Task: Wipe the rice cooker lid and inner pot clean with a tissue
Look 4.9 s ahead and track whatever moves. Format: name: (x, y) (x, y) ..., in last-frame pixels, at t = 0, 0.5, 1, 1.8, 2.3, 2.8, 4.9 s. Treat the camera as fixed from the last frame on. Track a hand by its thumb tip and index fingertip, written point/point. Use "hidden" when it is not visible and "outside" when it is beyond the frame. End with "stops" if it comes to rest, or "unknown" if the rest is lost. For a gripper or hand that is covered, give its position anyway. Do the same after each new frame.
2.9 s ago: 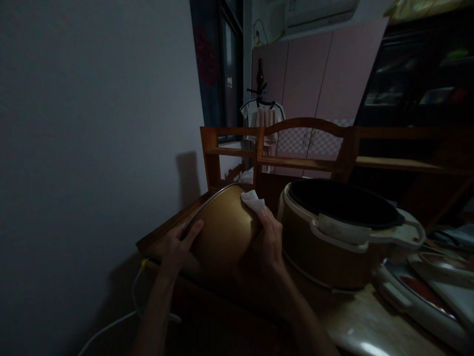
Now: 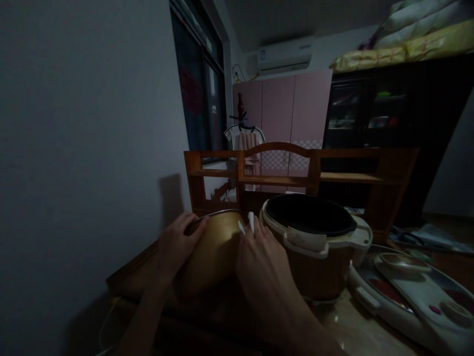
golden inner pot: (212, 251) (211, 254) (206, 249) (214, 238) (209, 240) hidden (209, 248)
white tissue: (247, 224) (248, 222) (223, 222) (230, 255) (243, 243) (222, 254) (256, 248)
left hand: (206, 219)/(201, 224) (207, 222)/(200, 231) (209, 213)/(204, 217) (210, 206)/(208, 214) (198, 209)/(194, 218) unknown
right hand: (246, 246)/(238, 231) (242, 228)/(239, 227) (222, 240)/(215, 221) (242, 277)/(226, 258) (248, 266)/(243, 246) (222, 285)/(217, 258) (259, 266)/(250, 254)

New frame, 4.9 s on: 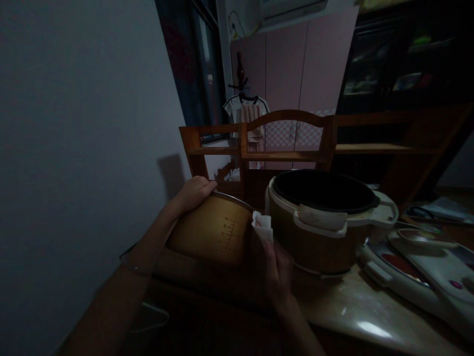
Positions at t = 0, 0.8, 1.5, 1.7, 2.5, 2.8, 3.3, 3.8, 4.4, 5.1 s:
white tissue: (262, 227) (239, 225) (248, 230) (253, 227) (246, 212) (254, 216) (254, 215) (245, 210) (246, 226) (253, 205)
left hand: (216, 185)/(211, 197) (217, 183)/(214, 195) (220, 174)/(217, 197) (217, 174)/(216, 194) (215, 181)/(215, 187) (214, 182)/(214, 186) (217, 180)/(213, 186) stops
right hand: (267, 245)/(256, 233) (244, 250)/(237, 226) (254, 253)/(246, 234) (258, 246)/(251, 226) (252, 230)/(241, 215) (258, 230)/(246, 230) (257, 225)/(244, 234) (248, 227)/(239, 212) (249, 249)/(244, 226) (254, 221)/(244, 210)

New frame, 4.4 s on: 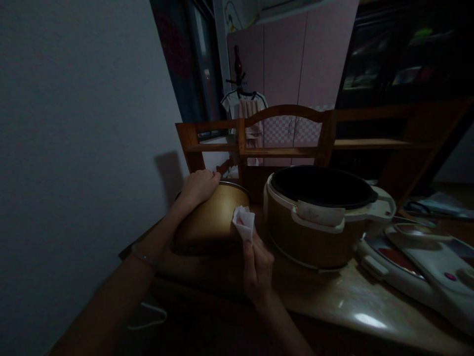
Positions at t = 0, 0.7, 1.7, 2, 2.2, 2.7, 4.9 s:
white tissue: (244, 222) (251, 201) (242, 216) (242, 223) (243, 230) (251, 199) hidden
right hand: (247, 245)/(242, 223) (252, 217)/(242, 207) (246, 238)/(240, 217) (245, 248)/(239, 225) (248, 254)/(239, 234) (253, 218)/(242, 205) unknown

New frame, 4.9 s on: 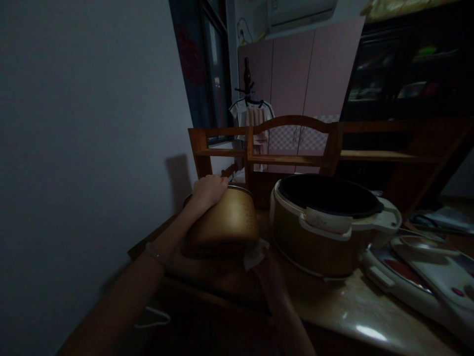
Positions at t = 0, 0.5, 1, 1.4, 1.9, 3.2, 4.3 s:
white tissue: hidden (263, 249) (268, 232) (271, 229) (270, 225) (229, 227) (262, 238)
left hand: (223, 179)/(221, 186) (229, 179)/(222, 189) (229, 179)/(223, 189) (233, 179)/(227, 188) (235, 179)/(229, 189) (234, 179)/(229, 186) (226, 180)/(221, 190)

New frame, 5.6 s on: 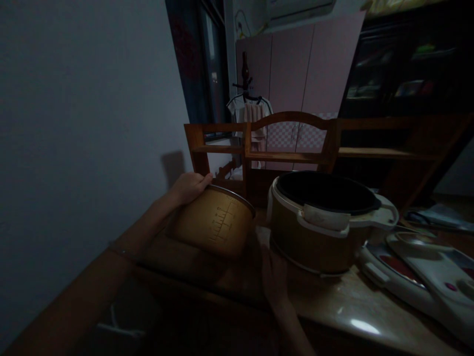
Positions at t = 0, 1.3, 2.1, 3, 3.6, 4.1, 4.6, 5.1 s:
golden inner pot: (213, 221) (202, 230) (203, 226) (218, 224) (216, 221) (217, 219) stops
white tissue: (263, 236) (225, 227) (238, 224) (267, 211) (238, 213) (263, 221) (266, 232) (266, 217)
left hand: (211, 178)/(205, 188) (224, 185)/(209, 198) (223, 182)/(208, 198) (206, 179)/(203, 196) (207, 179)/(206, 188) (204, 179)/(202, 190) stops
right hand: (265, 256)/(255, 244) (227, 255)/(219, 229) (240, 247)/(232, 226) (268, 235)/(259, 213) (244, 238)/(234, 217) (265, 237)/(254, 239) (268, 237)/(259, 235) (265, 232)/(255, 224)

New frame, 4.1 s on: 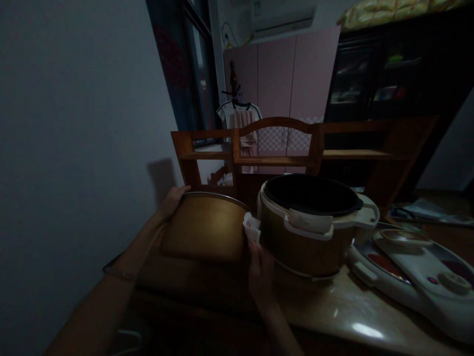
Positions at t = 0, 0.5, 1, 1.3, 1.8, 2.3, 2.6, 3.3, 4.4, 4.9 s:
golden inner pot: (205, 227) (207, 229) (208, 227) (209, 227) (205, 229) (217, 229) (216, 227) (214, 229) (207, 232) (208, 231)
white tissue: (252, 227) (256, 238) (254, 223) (246, 217) (225, 206) (204, 212) (215, 210) (206, 214) (256, 234) (257, 236)
left hand: (190, 187)/(189, 198) (189, 188)/(191, 197) (192, 188)/(190, 199) (193, 188)/(192, 201) (196, 189)/(197, 202) (200, 190)/(200, 203) (203, 188)/(202, 203) (200, 188)/(197, 203) (193, 190)/(193, 193) (187, 191)/(186, 208)
right hand: (254, 244)/(243, 246) (257, 243)/(250, 242) (253, 239)/(243, 231) (244, 236)/(239, 218) (220, 227)/(214, 205) (207, 229)/(192, 217) (223, 223)/(206, 218) (210, 230)/(197, 224) (261, 244)/(251, 247) (260, 237)/(248, 249)

